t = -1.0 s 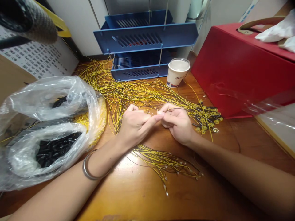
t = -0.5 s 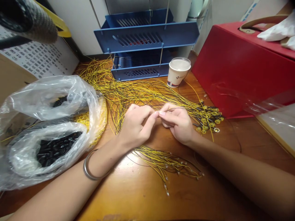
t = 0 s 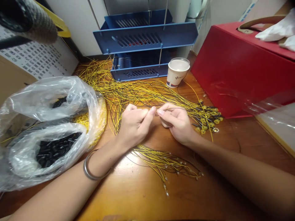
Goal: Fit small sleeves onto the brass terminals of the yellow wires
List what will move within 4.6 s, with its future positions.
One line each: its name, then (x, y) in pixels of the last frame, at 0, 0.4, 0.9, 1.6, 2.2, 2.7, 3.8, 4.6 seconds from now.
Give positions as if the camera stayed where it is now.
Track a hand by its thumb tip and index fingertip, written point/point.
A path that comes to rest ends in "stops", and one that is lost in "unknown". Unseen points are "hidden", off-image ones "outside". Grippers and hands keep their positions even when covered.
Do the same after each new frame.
left hand: (154, 110)/(142, 128) (158, 113)/(152, 120) (155, 109)/(145, 128) (157, 113)/(144, 131) (156, 112)/(146, 129) (157, 115)/(153, 119) (151, 109)/(153, 107) (155, 111)/(155, 111)

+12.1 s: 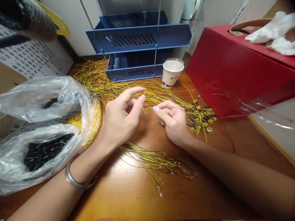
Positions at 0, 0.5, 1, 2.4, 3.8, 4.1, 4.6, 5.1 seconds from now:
left hand: (147, 99)/(147, 91) (148, 114)/(148, 111) (147, 112)/(146, 114) (146, 113)/(147, 113) (148, 112)/(148, 113) (147, 112)/(148, 113) (145, 112)/(146, 113) (145, 111)/(144, 115)
right hand: (154, 107)/(158, 111) (153, 108)/(156, 112) (152, 109)/(156, 113) (152, 109)/(156, 113) (152, 109)/(155, 112) (152, 109)/(153, 113) stops

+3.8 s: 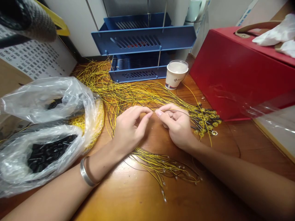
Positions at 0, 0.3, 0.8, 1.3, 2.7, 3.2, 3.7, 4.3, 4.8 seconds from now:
left hand: (152, 115)/(152, 115) (151, 114)/(152, 115) (149, 114)/(149, 115) (149, 113)/(148, 117) (147, 112)/(147, 118) (151, 115)/(152, 115) (150, 115)/(149, 119) (149, 112)/(139, 133) (156, 119)/(144, 128)

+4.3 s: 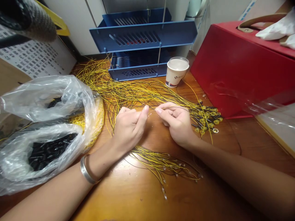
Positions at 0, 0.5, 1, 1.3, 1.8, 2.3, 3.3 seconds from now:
left hand: (149, 110)/(139, 131) (156, 117)/(144, 126) (150, 113)/(149, 111) (148, 111)/(147, 110) (146, 111)/(146, 109) (145, 110)/(147, 108) (147, 113)/(148, 110)

